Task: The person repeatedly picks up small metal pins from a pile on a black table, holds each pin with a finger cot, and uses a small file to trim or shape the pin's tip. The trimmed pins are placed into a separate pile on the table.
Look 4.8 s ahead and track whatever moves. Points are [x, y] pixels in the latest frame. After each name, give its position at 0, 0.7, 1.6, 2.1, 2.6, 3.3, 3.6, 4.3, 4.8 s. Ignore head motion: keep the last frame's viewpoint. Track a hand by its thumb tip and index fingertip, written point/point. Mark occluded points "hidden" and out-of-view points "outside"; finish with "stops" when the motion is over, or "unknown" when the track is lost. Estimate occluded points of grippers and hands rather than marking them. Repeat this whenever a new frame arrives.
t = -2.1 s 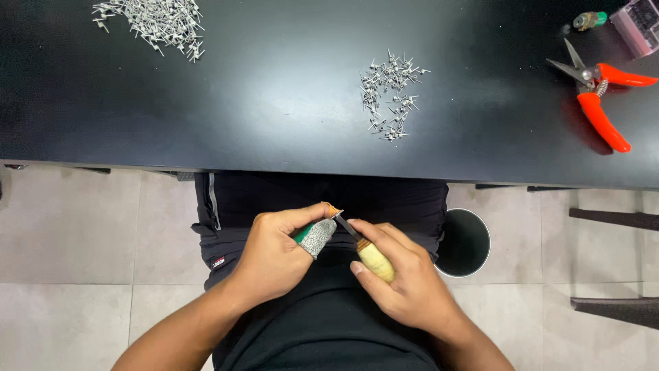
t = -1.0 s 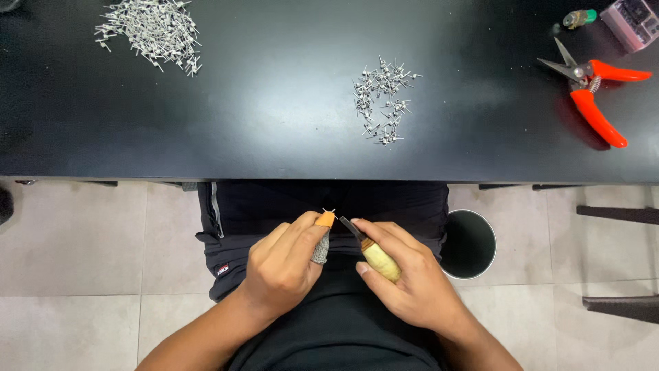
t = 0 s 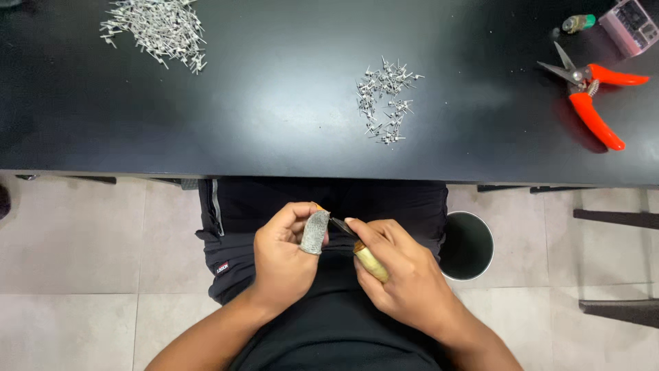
small file with pale wooden handle: [364, 256] [384, 280] [380, 281] [381, 280] [378, 282] [376, 281] [354, 290] [355, 290] [350, 296]
small metal pin: [331, 245] [329, 308] [324, 303] [326, 300] [328, 294] stops
left hand: [323, 232]/[325, 215] [316, 327]/[327, 291] [308, 312]/[312, 310] [316, 300]/[314, 304] [317, 301]/[315, 302] [322, 299]/[315, 300] [320, 302]/[316, 301] [318, 298]/[316, 298] [322, 302]/[320, 300]
right hand: [360, 258]/[349, 221] [394, 288]/[366, 284] [383, 296]/[359, 284] [383, 292]/[361, 279] [373, 293]/[359, 279] [373, 290]/[362, 278] [390, 292]/[364, 273] [386, 288]/[366, 273] [384, 294]/[363, 277]

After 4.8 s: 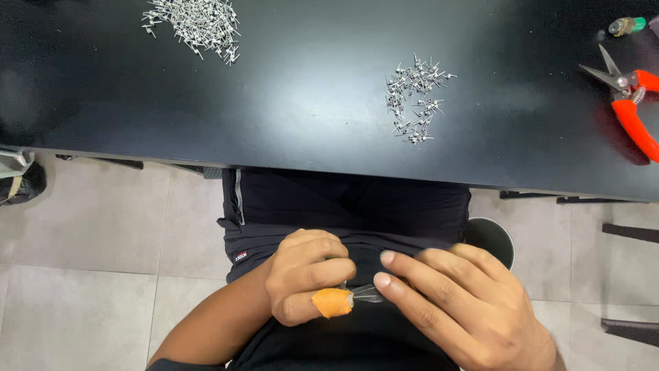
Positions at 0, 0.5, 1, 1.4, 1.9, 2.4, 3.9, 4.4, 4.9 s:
small file with pale wooden handle: [371, 293] [386, 290] [363, 299] [368, 292] [370, 295] [372, 289] [530, 143] [472, 64] [468, 72]
green-handled pin holder: hidden hidden [329, 265] [324, 260] [325, 261] hidden [223, 110] [202, 85] [341, 210]
left hand: [342, 297]/[339, 294] [328, 304]/[335, 291] [334, 312]/[344, 289] [329, 301]/[332, 295] [334, 301]/[334, 301] [336, 296]/[336, 296] [243, 94]/[235, 66] [232, 67]/[204, 22] [362, 213]/[374, 186]
right hand: [405, 294]/[385, 275] [421, 292]/[399, 274] [396, 299]/[377, 283] [407, 298]/[381, 277] [403, 294]/[386, 279] [414, 299]/[384, 274] [470, 157]/[534, 95] [458, 82]/[459, 56] [451, 85]/[456, 64]

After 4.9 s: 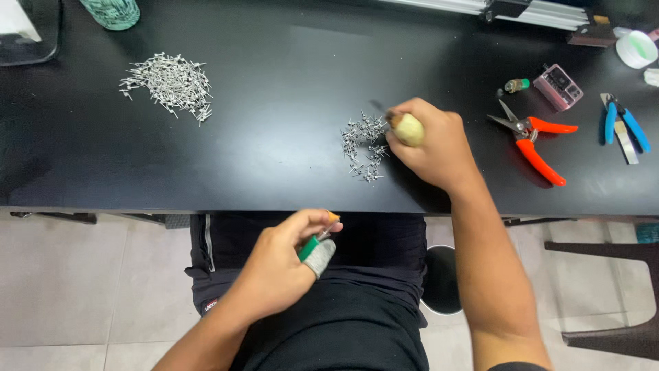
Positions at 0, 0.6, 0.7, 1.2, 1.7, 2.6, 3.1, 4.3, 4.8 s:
small file with pale wooden handle: [404, 126] [424, 225] [416, 233] [375, 261] [363, 275] [362, 274] [362, 275] [385, 280] [394, 180]
green-handled pin holder: [309, 247] [306, 249] [306, 250] [303, 252] [305, 251] [302, 251] [300, 251] [298, 242] [177, 155]
small metal pin: hidden hidden [374, 246] [338, 232] [337, 231] [336, 227] [336, 232] [333, 228] hidden
left hand: [329, 248]/[337, 223] [352, 259]/[360, 245] [353, 263]/[364, 249] [336, 246]/[343, 227] [331, 249]/[338, 226] [316, 238]/[329, 223] [323, 248]/[337, 229] [300, 248]/[330, 224] [197, 146]/[194, 110]
right hand: [392, 135]/[394, 120] [389, 238]/[404, 216] [378, 245]/[394, 229] [359, 272]/[369, 219] [348, 284]/[349, 243] [351, 282]/[351, 242] [349, 282]/[350, 244] [368, 288]/[365, 245] [387, 182]/[386, 171]

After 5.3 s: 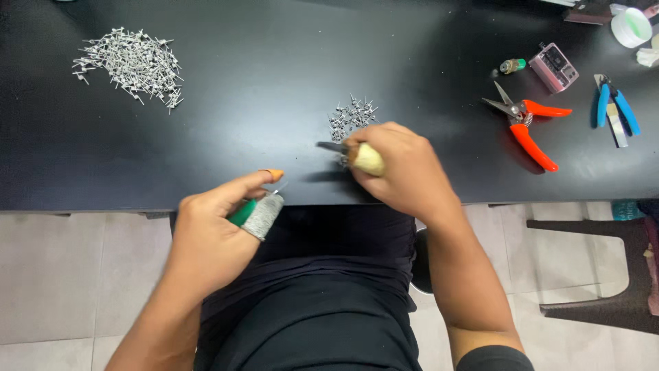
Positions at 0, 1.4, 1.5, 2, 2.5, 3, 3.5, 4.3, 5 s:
small file with pale wooden handle: [359, 157] [393, 148] [403, 148] [429, 204] [390, 240] [360, 270] [355, 269] [355, 272] [353, 275]
green-handled pin holder: [243, 212] [294, 235] [297, 237] [322, 251] [321, 261] [295, 248] [299, 247] [292, 250] [291, 246]
small metal pin: hidden hidden hidden hidden [354, 246] [327, 225] stops
left hand: [274, 202]/[276, 175] [322, 234]/[327, 209] [325, 237]/[331, 212] [348, 250]/[353, 229] [340, 263]/[352, 241] [324, 243]/[329, 220] [318, 244]/[328, 222] [312, 244]/[329, 230] [295, 252]/[327, 226]
right hand: [353, 156]/[353, 146] [391, 162]/[386, 145] [392, 161]/[394, 142] [390, 218]/[404, 192] [352, 249]/[369, 231] [341, 280]/[344, 237] [342, 277]/[343, 237] [341, 278]/[342, 240] [338, 285]/[338, 243]

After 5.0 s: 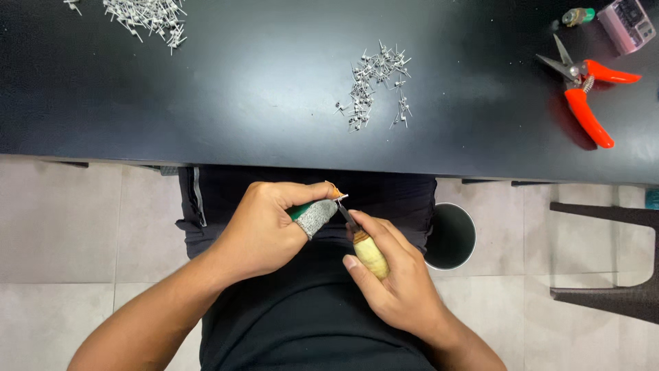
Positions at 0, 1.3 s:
small file with pale wooden handle: [366, 247] [441, 113]
green-handled pin holder: [300, 212] [139, 96]
left hand: [304, 219]/[341, 193] [171, 85]/[166, 50]
right hand: [349, 257]/[351, 213] [419, 123]/[427, 105]

